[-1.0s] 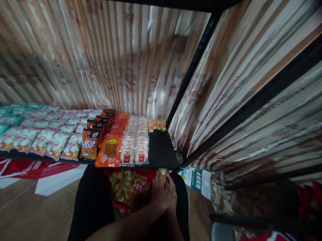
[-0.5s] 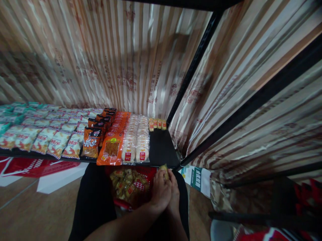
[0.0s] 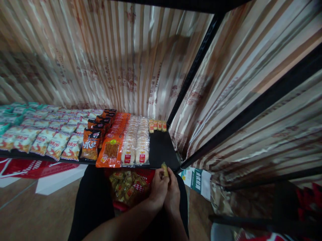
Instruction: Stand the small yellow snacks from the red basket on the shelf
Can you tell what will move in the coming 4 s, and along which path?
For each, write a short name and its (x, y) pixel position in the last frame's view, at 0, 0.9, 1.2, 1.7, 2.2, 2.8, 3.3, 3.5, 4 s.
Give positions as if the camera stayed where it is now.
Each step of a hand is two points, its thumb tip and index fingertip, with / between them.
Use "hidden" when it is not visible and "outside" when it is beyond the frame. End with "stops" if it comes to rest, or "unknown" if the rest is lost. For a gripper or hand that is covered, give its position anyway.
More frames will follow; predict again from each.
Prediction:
small yellow snack packet: (165, 170) (161, 166) (161, 167) (162, 168) (165, 166) (165, 158) (165, 152) (164, 150) (163, 143)
left hand: (170, 175)/(165, 172) (164, 170)/(160, 168) (161, 171)/(159, 169) (164, 169)/(162, 170) unknown
right hand: (165, 179)/(168, 169) (165, 173)/(165, 166) (166, 173)/(164, 166) (167, 171)/(165, 167) (166, 170)/(167, 167) (166, 162)/(166, 159) (165, 157)/(166, 153) (165, 155)/(166, 151) (164, 149)/(165, 146)

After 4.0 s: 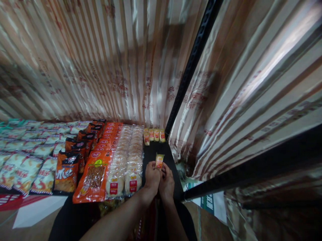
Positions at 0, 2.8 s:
small yellow snack packet: (159, 161) (152, 138)
left hand: (158, 169)/(159, 164) (157, 144)/(161, 139)
right hand: (161, 170)/(162, 163) (155, 146)/(155, 140)

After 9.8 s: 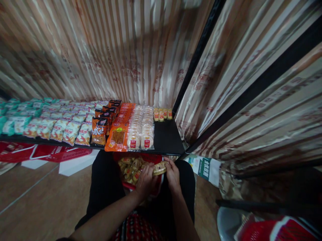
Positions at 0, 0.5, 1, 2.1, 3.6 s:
small yellow snack packet: (159, 168) (162, 164) (163, 159) (165, 147) (170, 129)
left hand: (156, 175)/(156, 168) (159, 170)/(160, 165) (161, 165)/(163, 161) (163, 148)/(165, 149) (170, 133)/(168, 131)
right hand: (166, 163)/(164, 158) (168, 157)/(166, 153) (170, 151)/(169, 148) (168, 147)/(167, 146) (171, 131)/(171, 130)

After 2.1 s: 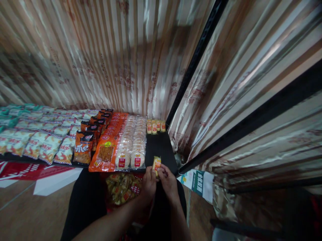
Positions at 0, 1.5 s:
small yellow snack packet: (156, 167) (162, 144)
left hand: (153, 169)/(156, 169) (162, 149)/(160, 146)
right hand: (159, 168)/(158, 165) (163, 148)/(163, 145)

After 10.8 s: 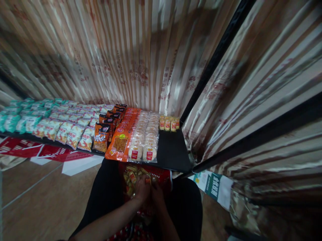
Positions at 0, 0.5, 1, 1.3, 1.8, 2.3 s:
small yellow snack packet: (148, 180) (154, 179) (161, 172) (166, 166) (169, 157) (172, 151)
right hand: (148, 182)/(147, 182) (154, 182)/(152, 180) (163, 179)/(162, 173) (167, 173)/(167, 167) (171, 163)/(172, 158) (173, 156)/(174, 152)

